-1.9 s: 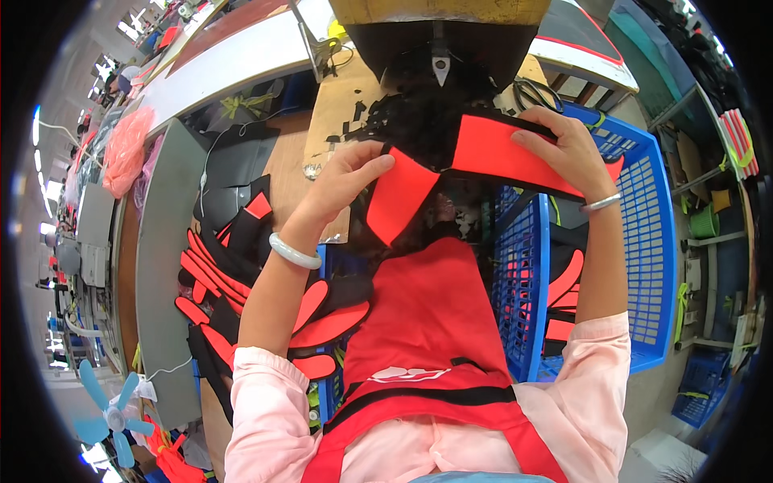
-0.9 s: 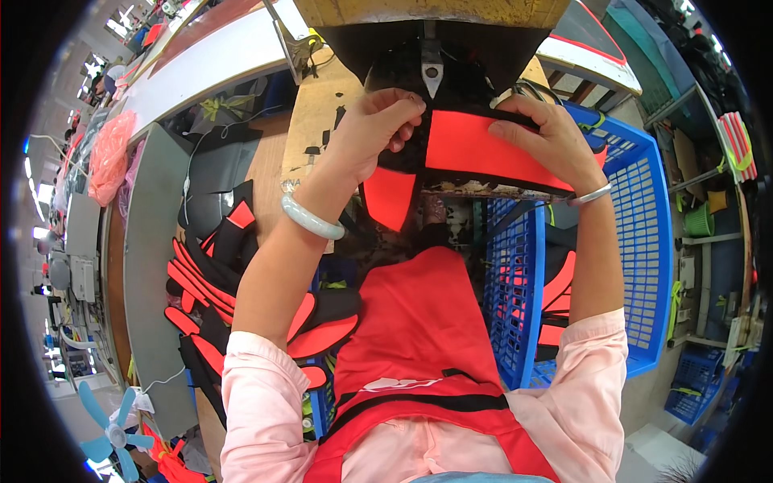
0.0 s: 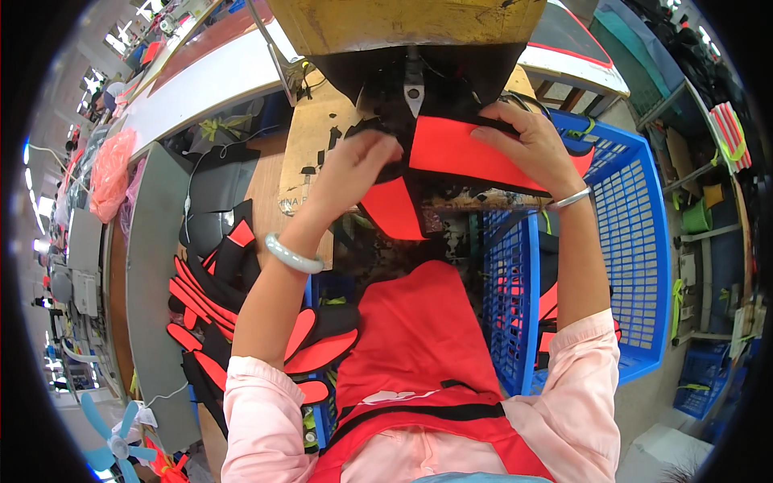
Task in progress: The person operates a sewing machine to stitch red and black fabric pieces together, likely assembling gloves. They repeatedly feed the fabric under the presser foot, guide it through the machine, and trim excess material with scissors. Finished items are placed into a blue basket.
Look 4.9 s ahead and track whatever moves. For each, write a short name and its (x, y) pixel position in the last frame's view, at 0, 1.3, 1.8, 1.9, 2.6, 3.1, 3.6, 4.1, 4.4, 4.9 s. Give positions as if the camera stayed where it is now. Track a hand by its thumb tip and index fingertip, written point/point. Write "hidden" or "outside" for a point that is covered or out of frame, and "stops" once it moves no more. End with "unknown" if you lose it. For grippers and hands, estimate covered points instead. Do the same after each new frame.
red and black curved fabric piece: (486, 152) outside (504, 240) (495, 215) (483, 145) (599, 308) (585, 338) (592, 335) stops
red and black curved fabric piece: (391, 205) (315, 370) (339, 236) (328, 210) (344, 145) (306, 235) (318, 277) (342, 312) (347, 315) (347, 307)
left hand: (394, 148)/(395, 150) (386, 370)/(384, 358) (367, 189)/(354, 190) (366, 158)/(350, 161) (356, 95)/(348, 93) (299, 195)/(286, 206) (317, 246)/(302, 254) (339, 293)/(328, 298) (351, 293)/(341, 298) (345, 282)/(336, 284)
right hand: (479, 134)/(485, 116) (440, 361)/(407, 377) (480, 180)/(498, 189) (474, 156)/(492, 167) (467, 96)/(483, 104) (560, 298)/(568, 303) (544, 340)/(547, 338) (509, 314)/(507, 309) (516, 300)/(516, 296) (535, 313)/(544, 298)

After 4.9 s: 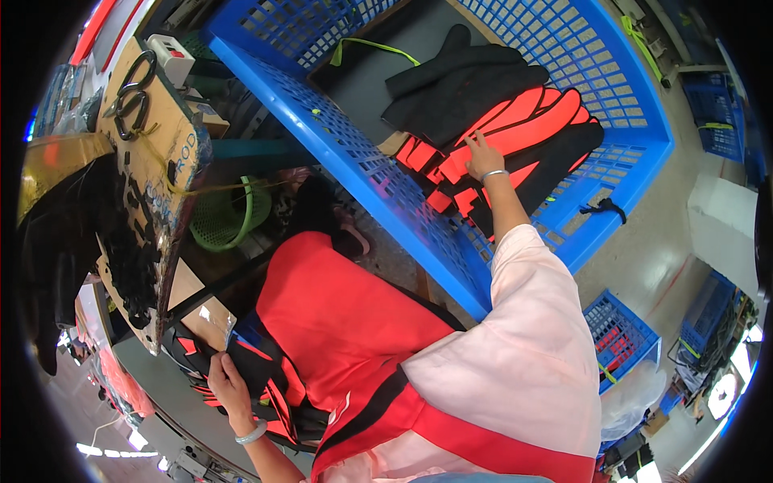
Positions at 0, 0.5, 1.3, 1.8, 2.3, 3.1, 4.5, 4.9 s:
red and black curved fabric piece: (245, 366) (198, 328) (129, 345) (122, 326) (122, 313) (137, 330) (219, 297) (556, 177)
left hand: (222, 356)/(225, 357) (152, 356)/(150, 359) (103, 318)/(105, 320) (87, 310)/(96, 302) (85, 320)/(95, 319) (119, 389)/(119, 387) (308, 350)/(306, 345) (288, 369)/(287, 367)
right hand: (467, 162)/(466, 138) (427, 118)/(425, 112) (96, 292)/(104, 283) (82, 279)/(90, 282) (73, 248)/(80, 248) (130, 357)/(136, 349) (180, 287)/(183, 260) (503, 202)/(509, 183)

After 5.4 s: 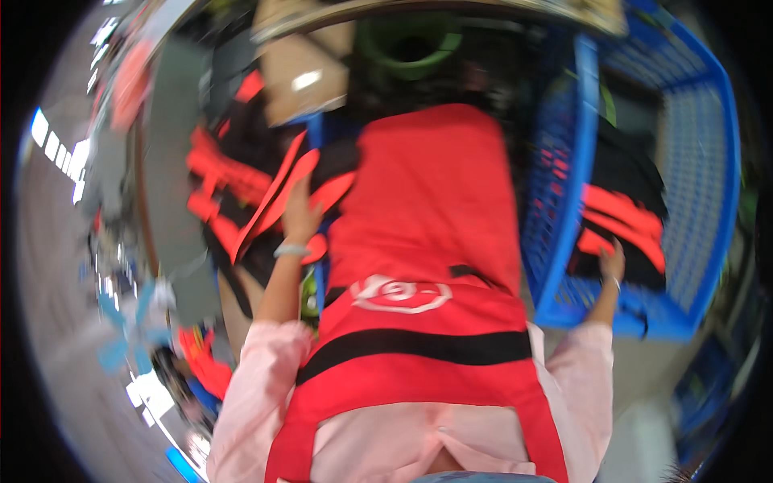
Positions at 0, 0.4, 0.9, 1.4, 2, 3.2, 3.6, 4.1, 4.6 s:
red and black curved fabric piece: (618, 257) (520, 345) stops
linked bunch of red and black fabric pieces: (272, 193) (272, 193) (272, 193) (290, 200) (229, 215) (304, 240) (321, 224) (291, 235) (256, 239)
left hand: (322, 203)/(308, 175) (308, 205)/(294, 183) (315, 236)/(309, 218) (256, 243)/(250, 240) (201, 238)/(202, 248) (263, 266)/(259, 240) (254, 244)/(245, 224) (212, 208)/(199, 184) (236, 280)/(231, 269)
right hand: (605, 243)/(619, 234) (718, 195)/(731, 185) (356, 199)/(344, 188) (433, 196)/(429, 188) (429, 183)/(428, 177) (266, 260)/(266, 240) (291, 232)/(292, 206) (261, 247)/(261, 221) (247, 237)/(235, 220)

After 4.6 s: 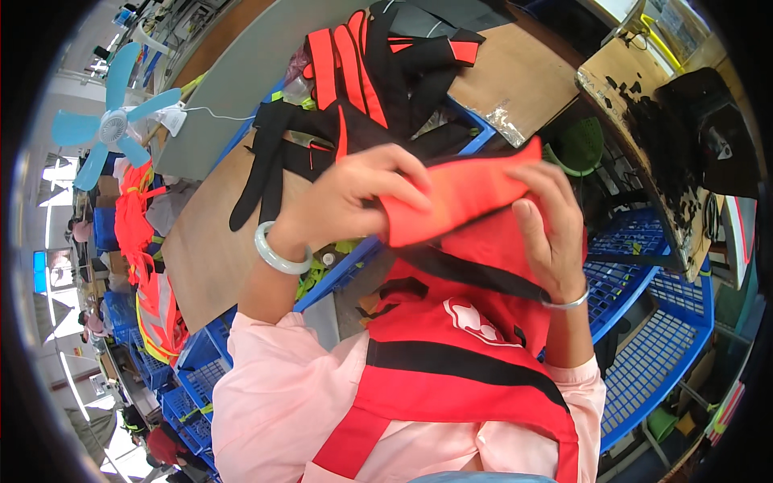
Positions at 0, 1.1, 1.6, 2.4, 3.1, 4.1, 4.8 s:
linked bunch of red and black fabric pieces: (459, 199) (649, 301) (601, 243) (693, 254) (697, 223) (699, 244) (658, 270)
left hand: (394, 210)/(426, 205) (567, 172)/(613, 162) (578, 250)/(590, 235) (697, 173)/(686, 179) (704, 147)/(695, 149) (654, 211)/(653, 212) (633, 236)/(646, 241)
right hand: (503, 210)/(500, 181) (645, 283)/(655, 284) (608, 248)/(631, 221) (701, 233)/(701, 229) (708, 180)/(703, 180) (715, 220)/(713, 213) (654, 274)/(655, 254)

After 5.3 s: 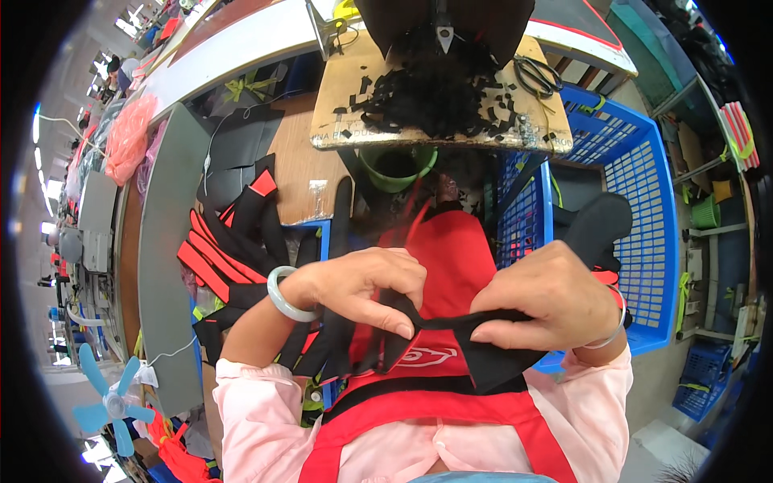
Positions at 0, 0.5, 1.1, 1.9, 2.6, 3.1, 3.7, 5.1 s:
linked bunch of red and black fabric pieces: (507, 332) (502, 139) (490, 105) (432, 220) (407, 313) (532, 168) (514, 115) (543, 239)
left hand: (409, 332)/(406, 311) (410, 88)/(417, 97) (410, 54)/(418, 64) (390, 97)/(425, 125) (318, 229)/(377, 230) (444, 114)/(456, 116) (430, 70)/(431, 74) (447, 220)/(448, 216)
right hand: (480, 333)/(484, 312) (482, 98)/(488, 93) (463, 66)/(469, 68) (442, 176)/(440, 142) (361, 317)/(382, 292) (510, 113)/(525, 121) (482, 68)/(499, 83) (540, 207)/(531, 206)

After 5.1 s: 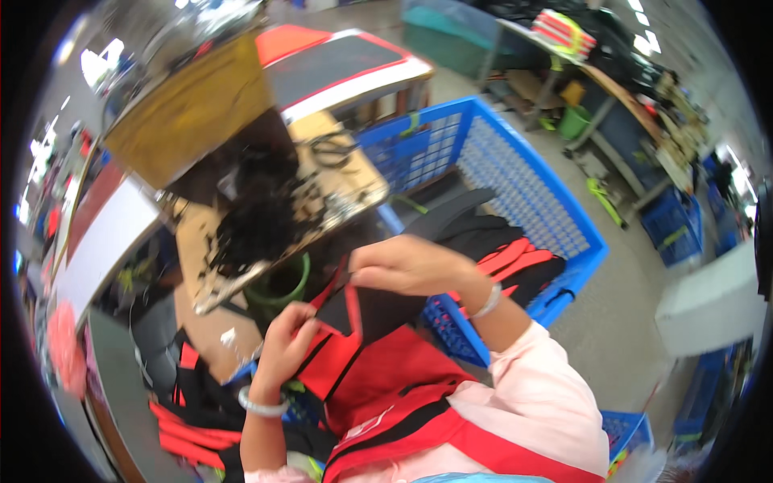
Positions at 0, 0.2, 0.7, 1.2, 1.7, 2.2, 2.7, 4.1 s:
linked bunch of red and black fabric pieces: (393, 290) (404, 311) (385, 340) (374, 295) (311, 223) (303, 208) (331, 274) (369, 363)
left hand: (315, 321)/(315, 317) (309, 332)/(306, 329) (325, 377)/(323, 366) (300, 334)/(303, 335) (228, 225)/(240, 222) (221, 202)/(231, 202) (216, 269)/(250, 298) (359, 408)/(360, 382)
right hand: (357, 278)/(358, 278) (341, 337)/(349, 338) (331, 355)/(336, 346) (324, 294)/(339, 281) (268, 195)/(285, 197) (259, 177)/(274, 177) (293, 242)/(304, 248) (325, 350)/(337, 339)

